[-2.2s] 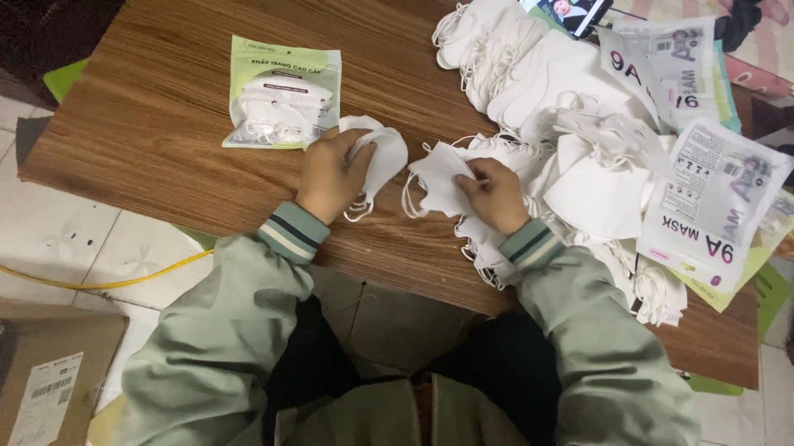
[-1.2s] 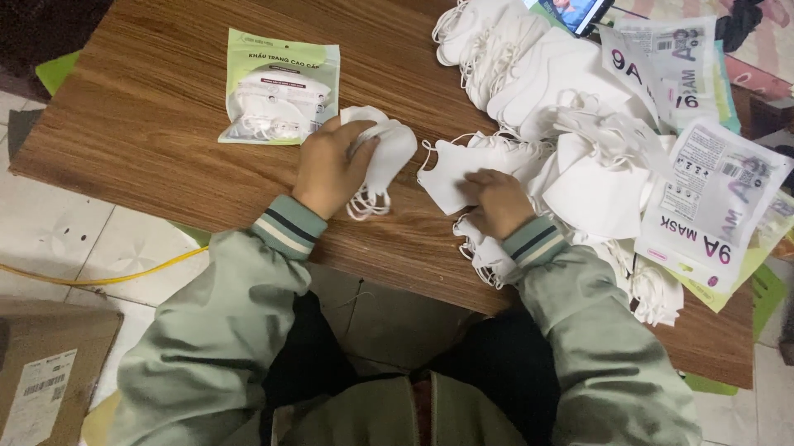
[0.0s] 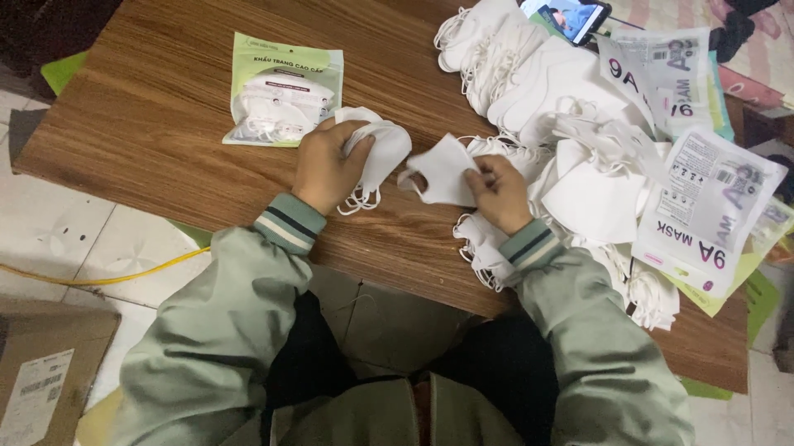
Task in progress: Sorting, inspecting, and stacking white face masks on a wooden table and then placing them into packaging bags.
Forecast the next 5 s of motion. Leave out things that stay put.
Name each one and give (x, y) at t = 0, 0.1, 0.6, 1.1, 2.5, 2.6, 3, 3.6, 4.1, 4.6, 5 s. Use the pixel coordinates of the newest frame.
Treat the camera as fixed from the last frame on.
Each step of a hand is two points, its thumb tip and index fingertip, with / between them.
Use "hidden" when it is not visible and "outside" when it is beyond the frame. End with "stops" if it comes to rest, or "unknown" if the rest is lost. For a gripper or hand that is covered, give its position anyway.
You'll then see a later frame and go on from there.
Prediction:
stack of white face masks: (377, 152) (378, 152) (412, 215) (391, 187) (427, 215) (429, 206) (431, 196) (455, 181) (436, 167) (417, 141) (425, 153)
single white face mask: (443, 172) (452, 182) (423, 211) hidden hidden hidden hidden hidden hidden hidden hidden
left hand: (368, 136)/(370, 125) (370, 136)/(372, 127) (436, 190)/(427, 179) (383, 157)/(367, 127) (440, 200)/(422, 165) (434, 185)/(424, 162) (423, 164)/(429, 150) (448, 138)/(460, 148) (433, 117)/(446, 137) (418, 103)/(432, 127) (440, 96)/(451, 124)
right hand: (469, 172)/(472, 164) (472, 169)/(468, 161) (438, 193)/(434, 186) (439, 218)/(427, 169) (439, 197)/(448, 165) (458, 180)/(458, 155) (475, 191)/(464, 168) (503, 193)/(512, 155) (479, 169)/(492, 123) (480, 127)/(476, 90) (471, 165)/(484, 101)

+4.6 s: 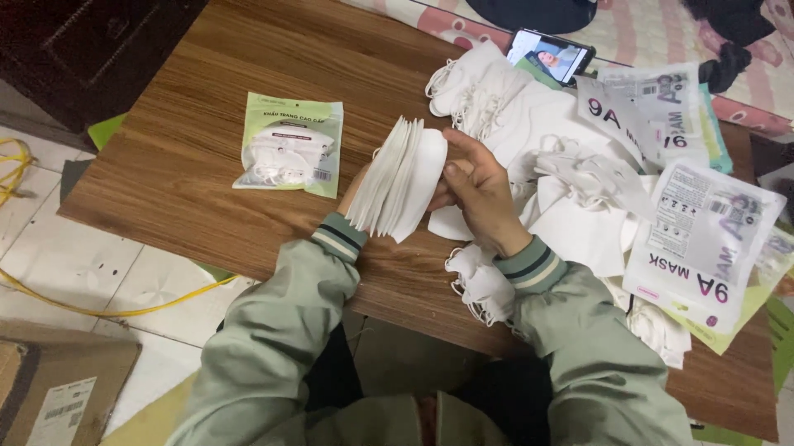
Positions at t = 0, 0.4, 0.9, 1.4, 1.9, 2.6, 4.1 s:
stack of white face masks: (398, 180) (407, 189) (408, 192) (414, 195) (417, 203) (421, 202) (420, 209)
left hand: (399, 146)/(417, 165) (419, 138)/(435, 162) (412, 145)/(435, 162) (405, 151)/(424, 159) (413, 152)/(429, 159) stops
right hand: (449, 166)/(447, 133) (446, 201)/(454, 142) (448, 199)/(463, 153) (445, 192)/(454, 168) (456, 183)/(450, 177) (459, 189)/(456, 167) (452, 187)/(451, 169)

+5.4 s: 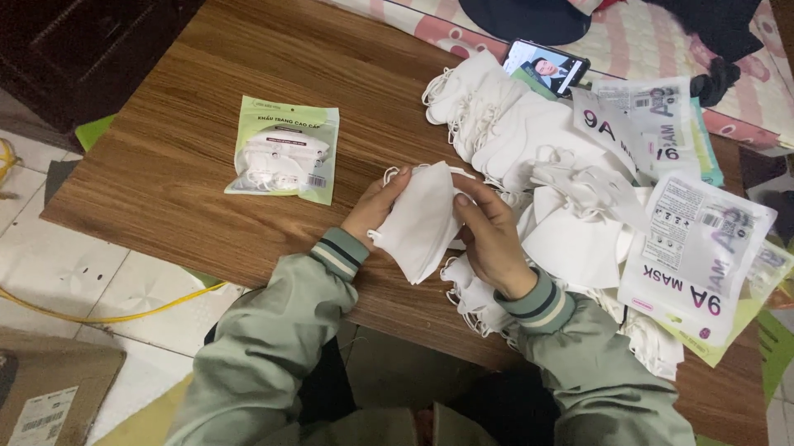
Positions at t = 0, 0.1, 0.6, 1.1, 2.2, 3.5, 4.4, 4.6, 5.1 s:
stack of white face masks: (419, 221) (418, 221) (419, 222) (424, 225) (410, 203) (329, 146) (353, 134) (350, 138) (321, 130)
white 9A mask packaging bag: (695, 258) (695, 258) (695, 258) (695, 258) (695, 258) (695, 258) (695, 258) (695, 258) outside
left hand: (410, 169)/(425, 180) (411, 169)/(425, 179) (414, 166)/(426, 174) (418, 171)/(426, 170) (407, 230)/(395, 200) (336, 184)/(335, 160) (379, 151)/(366, 142) (377, 152)/(363, 146) (348, 148)/(332, 142)
right hand: (456, 197)/(451, 175) (454, 198)/(450, 174) (457, 195)/(450, 175) (447, 214)/(468, 158) (426, 225)/(435, 212) unknown

